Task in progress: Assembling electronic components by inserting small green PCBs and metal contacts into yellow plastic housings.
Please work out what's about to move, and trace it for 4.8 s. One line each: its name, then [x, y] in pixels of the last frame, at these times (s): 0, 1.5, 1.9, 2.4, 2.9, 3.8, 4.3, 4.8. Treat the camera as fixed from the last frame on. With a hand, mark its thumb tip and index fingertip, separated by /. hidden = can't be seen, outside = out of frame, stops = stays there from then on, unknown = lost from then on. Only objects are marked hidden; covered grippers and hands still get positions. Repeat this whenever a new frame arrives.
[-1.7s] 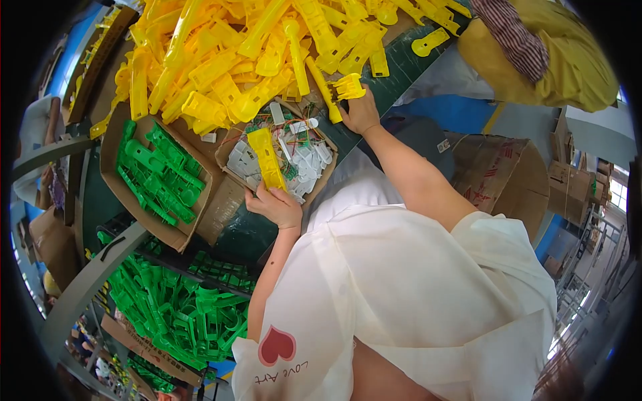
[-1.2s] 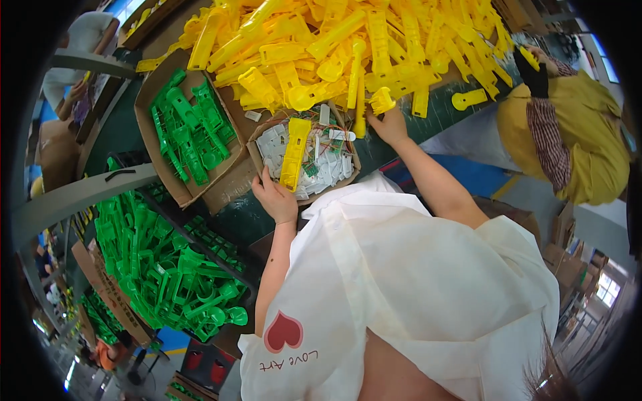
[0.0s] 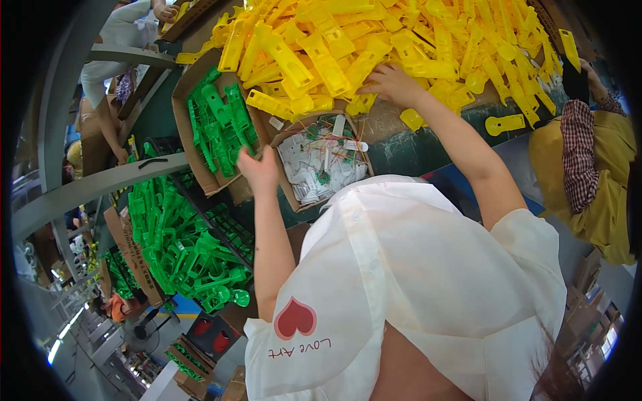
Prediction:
small cardboard box of white parts and circuit boards: [323, 160] [379, 134] [383, 129] [391, 126] [375, 148] stops
empty cardboard tray: [133, 256] [133, 256] [133, 256] [132, 255] [136, 240] [160, 276] [219, 119] [232, 114]
left hand: [267, 146]/[245, 146] [336, 163]/[336, 157] [234, 193]/[230, 186] [139, 279]/[138, 278] [158, 269]/[158, 267] outside [274, 153]/[267, 155] [251, 248]/[234, 260]
right hand: [379, 94]/[358, 91] [416, 84]/[418, 79] [413, 91]/[412, 87] [414, 82]/[413, 72] [375, 121]/[365, 105] [357, 83]/[353, 70] [369, 109]/[364, 100] [273, 124]/[285, 119]

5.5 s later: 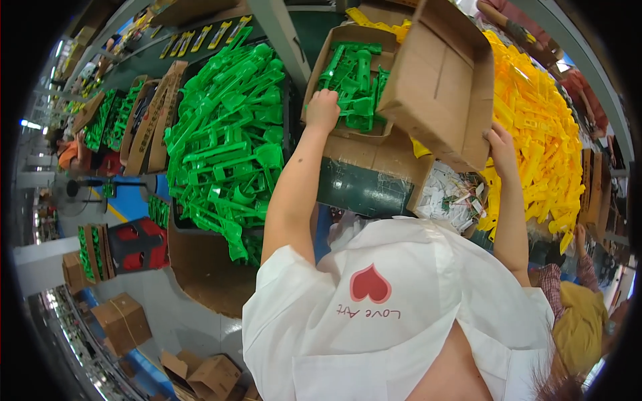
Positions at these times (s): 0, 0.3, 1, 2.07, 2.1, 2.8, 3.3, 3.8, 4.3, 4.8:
small cardboard box of white parts and circuit boards: [451, 195] [451, 195] [451, 195] [455, 196] [454, 194] [506, 192] stops
empty cardboard tray: [441, 85] [393, 84] [360, 87] [357, 92] [355, 91] stops
green plastic housing: [348, 106] [208, 116] hidden hidden hidden hidden hidden hidden hidden hidden
yellow plastic housing: hidden hidden hidden [480, 156] [480, 156] [478, 152] [459, 134] [464, 170] [437, 146] [395, 164]
left hand: [333, 103]/[334, 98] [211, 158]/[203, 152] [231, 214]/[229, 218] [350, 166]/[357, 154] [355, 165]/[359, 150] [385, 148]/[390, 141] [471, 145]/[457, 115] [481, 167]/[482, 152] [440, 168]/[443, 163] [403, 186]/[392, 182]
right hand: [485, 131]/[478, 123] [448, 120]/[445, 109] [397, 118]/[407, 102] [466, 209]/[462, 218] [465, 207]/[460, 215] [484, 173]/[481, 174] [473, 179]/[468, 168] [471, 213]/[466, 201] [490, 158]/[491, 146] [434, 190]/[432, 185]

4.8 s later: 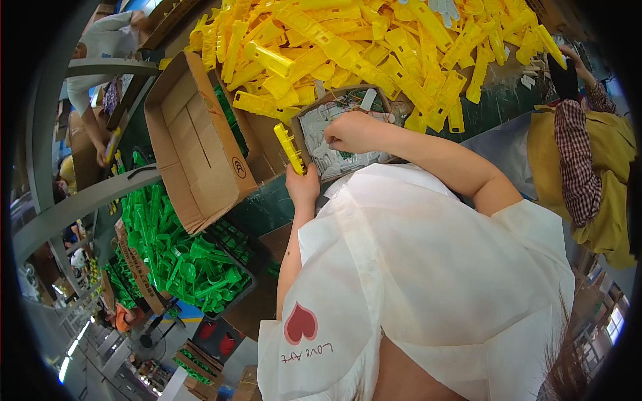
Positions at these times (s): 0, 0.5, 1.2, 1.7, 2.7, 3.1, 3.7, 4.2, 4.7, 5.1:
yellow plastic housing: [291, 149] [279, 143] [305, 127] [296, 129] [263, 137] [269, 115] [262, 122] [265, 106] [290, 117] [312, 99]
small white plastic cover: hidden [318, 132] [313, 145] [299, 145] [271, 161] [285, 151] [270, 162] [275, 142] [294, 137] [314, 130]
green circuit board with wires and white tab: hidden hidden hidden hidden [339, 119] [342, 129] [330, 111] [353, 151] stops
left hand: [312, 163]/[302, 166] [311, 150]/[301, 150] [272, 137]/[316, 125] [296, 145]/[302, 133] [296, 147]/[287, 136] [326, 138]/[303, 119] [316, 153]/[303, 135] [314, 132]/[297, 117] [329, 119]/[326, 114] [359, 124]/[347, 109]
right hand: [336, 146]/[331, 141] [323, 135]/[317, 129] [315, 153]/[321, 158] [303, 152]/[315, 163] [352, 106]/[349, 102] [327, 68]/[318, 71] [339, 71]/[337, 63] [340, 41]/[330, 41] [369, 54]/[351, 60] [397, 106]/[375, 114]

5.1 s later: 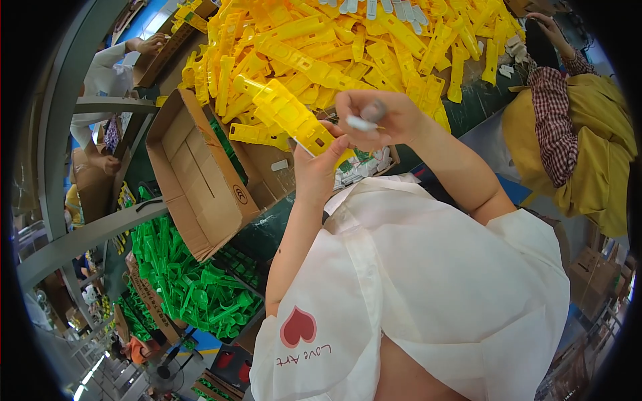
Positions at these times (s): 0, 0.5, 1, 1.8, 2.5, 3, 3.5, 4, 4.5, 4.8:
yellow plastic housing: [299, 121] [241, 141] [314, 126] [259, 151] [279, 141] [288, 138] [287, 142] [290, 146] stops
small white plastic cover: [304, 148] [309, 154] [313, 159] [277, 177] [285, 169] [287, 161] [286, 167] [292, 174] stops
green circuit board with wires and white tab: [345, 162] [347, 163] [339, 157] [322, 144] [302, 167] [303, 160] [301, 167] [305, 176] stops
left hand: [344, 137]/[332, 125] [278, 128]/[261, 122] [347, 157]/[335, 146] [311, 151]/[297, 146] [267, 157]/[292, 135] [271, 161]/[297, 144] [283, 171]/[296, 148] [294, 178]/[303, 155] stops
right hand: [371, 112]/[353, 123] [360, 136]/[364, 128] [354, 159]/[350, 147] [329, 143]/[336, 144] [312, 170]/[323, 170] [312, 160]/[323, 163] [317, 167]/[323, 155] [322, 178]/[322, 167] stops

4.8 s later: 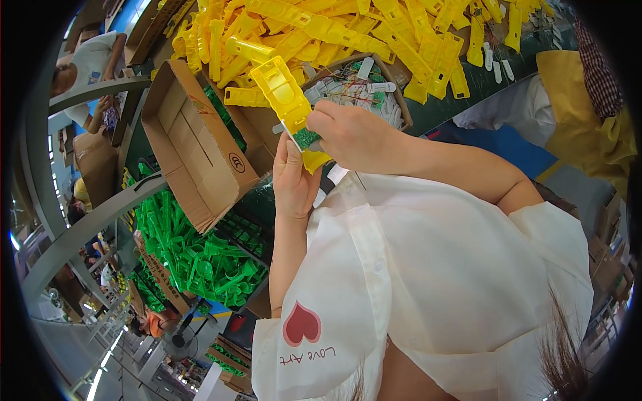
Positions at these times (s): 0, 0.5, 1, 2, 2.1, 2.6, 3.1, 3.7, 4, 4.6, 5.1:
yellow plastic housing: [289, 110] [285, 108] [276, 105] [283, 116] [287, 117] [284, 115] [285, 119] [301, 116] [305, 113] [296, 107] [297, 109]
small white plastic cover: [292, 137] [288, 136] [282, 140] [289, 158] [291, 158] [293, 155] [289, 161] [305, 159] [307, 156] [307, 136] [299, 138]
green circuit board with wires and white tab: [305, 137] [301, 138] [296, 142] [302, 156] [303, 157] [306, 154] [302, 161] [317, 158] [318, 157] [313, 146] [310, 138]
left hand: [289, 142]/[300, 117] [288, 142]/[300, 119] [297, 139]/[293, 119] [304, 151]/[294, 136] [306, 149]/[296, 137] [312, 145]/[299, 134] [305, 149]/[294, 140] [325, 158]/[313, 132] [326, 155]/[316, 130] [326, 147]/[296, 123] [319, 139]/[310, 120]
right hand: [323, 143]/[320, 131] [322, 143]/[309, 129] [321, 142]/[304, 132] [322, 146]/[327, 146] [323, 147]/[328, 148] [325, 142]/[330, 142] [323, 149]/[330, 150] [324, 156]/[309, 141] [329, 156]/[312, 137] [310, 139]/[319, 137] [315, 127]/[321, 126]

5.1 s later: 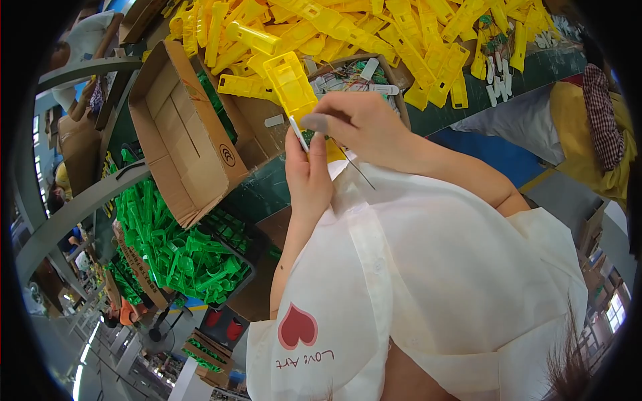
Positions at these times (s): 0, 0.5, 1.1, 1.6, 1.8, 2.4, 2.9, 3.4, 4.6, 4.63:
yellow plastic housing: [299, 103] [304, 109] [308, 110] [315, 112] [319, 112] [294, 117] [282, 114] [244, 98] [318, 109] [320, 110]
small white plastic cover: [298, 133] [302, 151] [306, 157] [309, 159] [311, 161] [290, 142] [277, 141] [247, 131] [299, 137] [300, 137]
green circuit board with wires and white tab: [310, 134] [314, 151] [315, 157] [318, 160] [319, 162] [308, 142] [297, 138] [267, 126] [317, 146] [318, 147]
left hand: [319, 137]/[310, 116] [317, 155]/[310, 126] [318, 158]/[313, 130] [322, 164]/[317, 132] [323, 163]/[316, 132] [286, 146]/[306, 123] [273, 147]/[294, 120] [244, 138]/[255, 107] [284, 141]/[324, 130] [283, 142]/[324, 129]
right hand: [318, 124]/[324, 123] [326, 150]/[313, 127] [327, 156]/[309, 125] [329, 159]/[306, 122] [330, 162]/[308, 122] [326, 155]/[317, 129] [325, 143]/[308, 110] [372, 133]/[359, 131] [334, 91]/[320, 91] [335, 89]/[320, 90]

